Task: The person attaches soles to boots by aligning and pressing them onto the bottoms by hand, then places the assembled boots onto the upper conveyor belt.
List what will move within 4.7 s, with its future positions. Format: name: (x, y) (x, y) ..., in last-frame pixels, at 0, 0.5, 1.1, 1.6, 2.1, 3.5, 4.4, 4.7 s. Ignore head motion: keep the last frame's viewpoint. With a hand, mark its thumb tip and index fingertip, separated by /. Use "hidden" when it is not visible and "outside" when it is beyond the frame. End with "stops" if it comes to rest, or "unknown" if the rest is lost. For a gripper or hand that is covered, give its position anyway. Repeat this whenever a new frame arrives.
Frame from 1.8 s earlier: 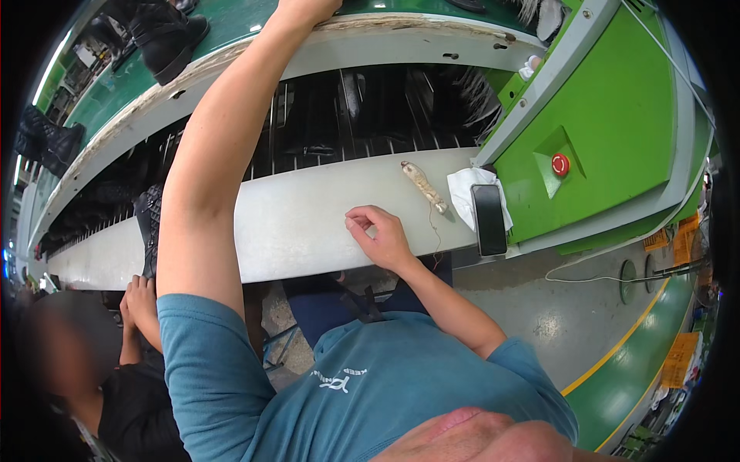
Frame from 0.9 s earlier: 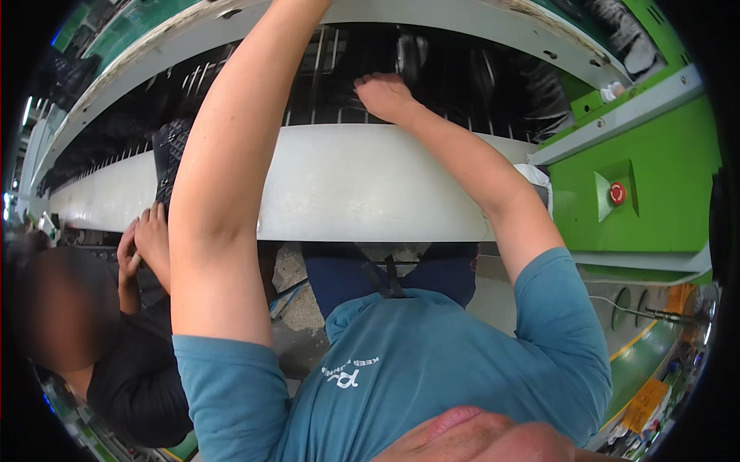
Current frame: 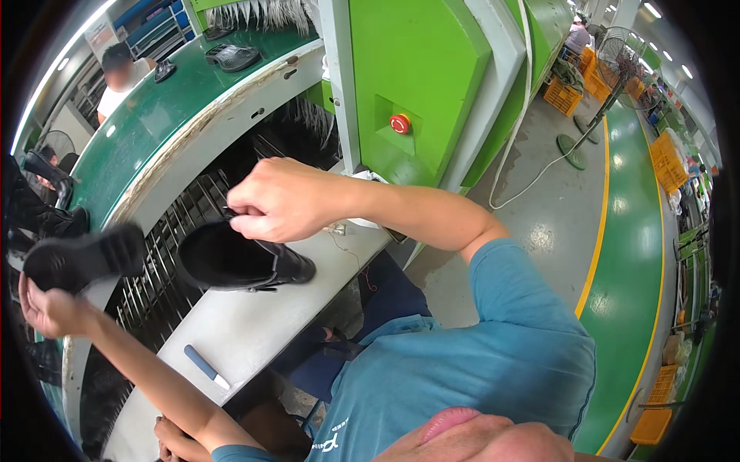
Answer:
tall black buckled boot: (245, 260) (274, 252) (282, 260) (249, 271) (311, 272) (320, 295) (333, 276) (341, 268)
black rubber boot sole: (86, 258) (257, 332) (254, 326) (254, 326) (254, 326) (254, 326) (260, 320) (249, 294)
left hand: (31, 282)/(28, 271) (205, 287)/(199, 264) (232, 250)/(233, 236) (169, 234)/(183, 205) (265, 253)/(287, 262) (285, 235)/(254, 219) (232, 292)/(216, 295) (213, 263)/(208, 259)
right hand: (239, 223)/(265, 213) (246, 218)/(280, 248) (248, 221)/(271, 247) (290, 252)/(300, 267) (302, 251)/(290, 242) (296, 252)/(282, 239) (302, 217)/(277, 250) (300, 209)/(277, 251)

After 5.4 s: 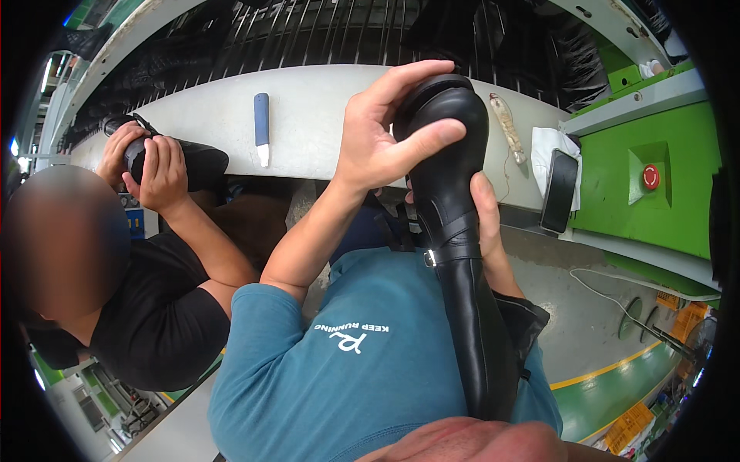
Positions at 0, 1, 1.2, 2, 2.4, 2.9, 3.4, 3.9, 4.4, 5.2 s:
tall black buckled boot: (460, 237) (455, 244) (456, 246) (454, 261) (457, 253) (480, 245) (484, 248) (530, 218) (443, 137) (431, 161)
black rubber boot sole: (425, 90) (419, 98) (422, 103) (424, 114) (400, 113) (445, 152) (445, 151) (421, 149) (442, 197) (422, 212)
left hand: (453, 121)/(445, 65) (451, 143)/(437, 84) (455, 147)/(442, 90) (457, 164)/(443, 103) (411, 159)/(385, 90) (414, 214)/(411, 145) (410, 205)/(408, 150) (401, 210)/(393, 140) (400, 219)/(395, 178) (416, 223)/(408, 176)
right hand: (483, 169)/(426, 160) (468, 180)/(420, 161) unknown

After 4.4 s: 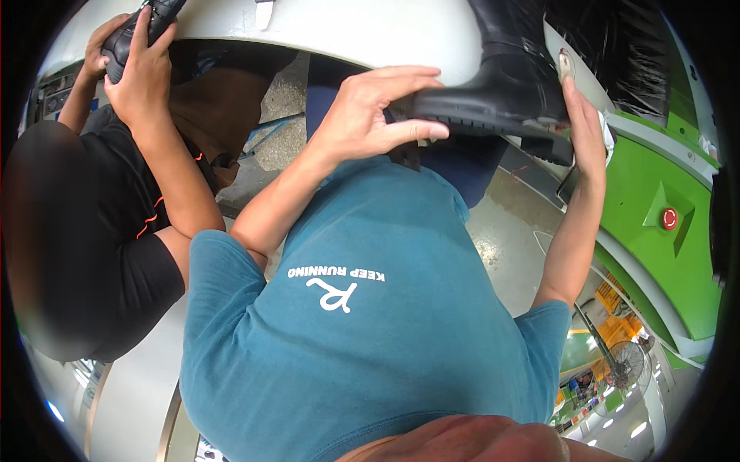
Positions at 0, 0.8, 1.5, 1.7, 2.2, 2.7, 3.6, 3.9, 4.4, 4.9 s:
tall black buckled boot: (509, 64) (498, 85) (497, 78) (509, 82) (502, 75) (517, 57) (586, 24) (581, 45) (575, 43) (563, 36)
black rubber boot sole: (491, 127) (465, 136) (481, 111) (487, 111) (490, 108) (514, 108) (600, 137) (595, 138) (600, 131) (599, 120)
left hand: (431, 134)/(441, 84) (450, 144)/(465, 89) (451, 112)/(463, 75) (476, 119)/(492, 81) (483, 116)/(491, 77) (477, 110)/(487, 78) (573, 107)/(652, 56) (549, 118)/(645, 61) (538, 86)/(604, 45) (539, 91)/(600, 39)
right hand: (565, 82)/(551, 84) (481, 143)/(486, 128) (483, 120)/(510, 91) (494, 123)/(521, 101) (502, 115)/(521, 108) (534, 79)/(552, 56) (600, 114)/(639, 81) (586, 134)/(624, 115) (629, 145)/(620, 94) (641, 131)/(616, 76)

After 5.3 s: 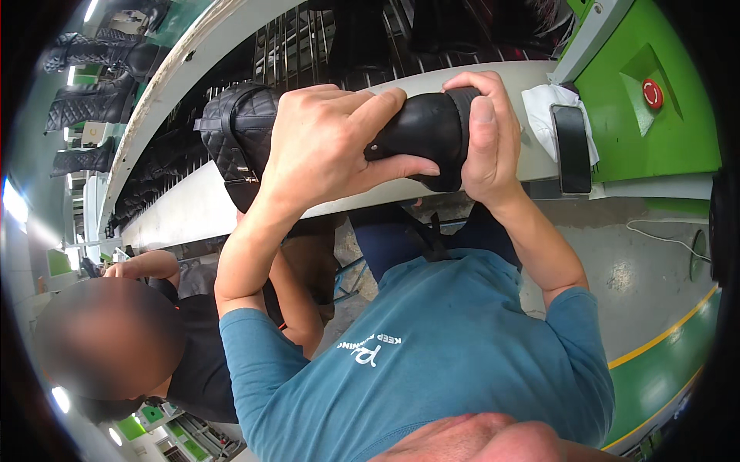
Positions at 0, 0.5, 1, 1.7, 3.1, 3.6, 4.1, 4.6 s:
tall black buckled boot: (376, 133) (372, 145) (389, 169) (413, 176) (381, 141) (376, 167) (378, 167) (370, 146)
black rubber boot sole: (462, 127) (443, 151) (428, 201) (428, 198) (460, 173) (376, 203) (384, 202) (384, 204)
left hand: (416, 172)/(397, 99) (394, 173)/(389, 123) (411, 234)/(380, 184) (434, 206)/(396, 153) (455, 178)/(443, 138) (369, 213)/(317, 185) (385, 205)/(354, 178) (387, 203)/(356, 182)
right hand: (475, 104)/(454, 87) (420, 208)/(427, 114) (441, 207)/(433, 162) (450, 189)/(443, 176) (469, 175)/(461, 89) (419, 218)/(402, 160) (415, 203)/(396, 163) (409, 204)/(402, 163)

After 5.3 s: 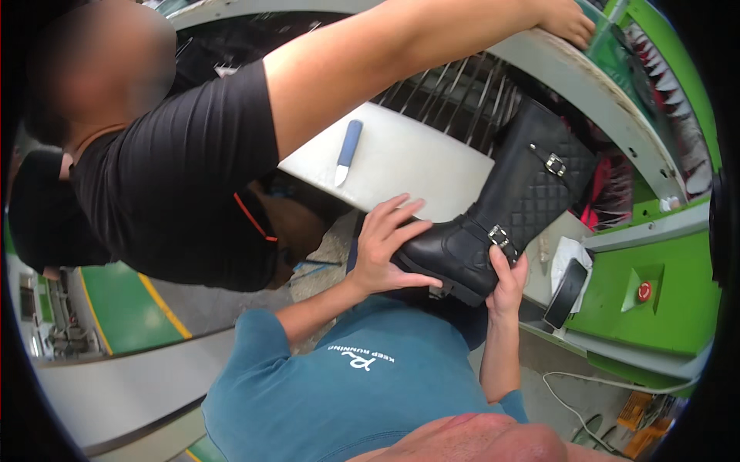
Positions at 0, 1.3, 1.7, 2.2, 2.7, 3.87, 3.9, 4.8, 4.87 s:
tall black buckled boot: (509, 208) outside outside hidden hidden hidden hidden hidden hidden
black rubber boot sole: (439, 281) outside outside hidden hidden hidden hidden hidden hidden
tall black buckled boot: hidden (526, 121) (526, 121) (526, 121) (526, 121) (526, 121) (526, 121) (512, 127) (518, 129)
black rubber boot sole: hidden (639, 81) (639, 81) (639, 81) (635, 74) (467, 183) (460, 185) (454, 193) (454, 194)
left hand: (436, 277)/(425, 223) outside outside (457, 141)/(456, 137) (457, 142)/(454, 141) (433, 118)/(449, 123) (432, 116)/(447, 121) (462, 156)/(466, 146) (460, 154)/(467, 146)
right hand: (494, 247)/(500, 228) (448, 234)/(460, 220) (448, 232)/(459, 220) (578, 169)/(580, 162) (629, 90)/(648, 103) (505, 125)/(500, 131) (496, 128)/(495, 133) (534, 120)/(546, 140) (541, 122)/(553, 145)

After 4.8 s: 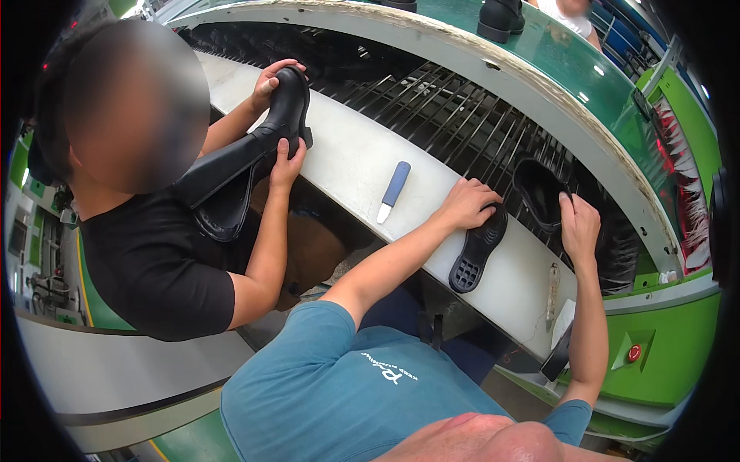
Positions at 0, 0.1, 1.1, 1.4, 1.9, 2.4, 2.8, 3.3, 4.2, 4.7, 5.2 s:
tall black buckled boot: (543, 194) (550, 197) (556, 292) (557, 289) (557, 294) (555, 292) (529, 333) (505, 342) (499, 345) (502, 337) (498, 351)
black rubber boot sole: (479, 246) (479, 247) (517, 271) (517, 271) (517, 271) (517, 271) (517, 271) (517, 271) (517, 271) (476, 246) (534, 266)
left hand: (492, 212)/(497, 203) (491, 210)/(497, 204) (581, 260)/(615, 265) (584, 251)/(620, 247) (584, 253)/(596, 261) (595, 256)/(602, 241) (543, 382)/(550, 335) (557, 279)/(571, 241) (558, 275)/(557, 247) (492, 207)/(488, 193) (545, 220)/(545, 210)
right hand: (565, 192)/(572, 211) (572, 195)/(577, 217) (609, 264)/(590, 250) (600, 261)/(584, 269) (601, 274)/(588, 270) (562, 297)/(559, 280) (548, 307)/(541, 288) (534, 296)/(525, 273) (532, 307)/(507, 278) (541, 294)/(506, 273) (544, 311)/(508, 285)

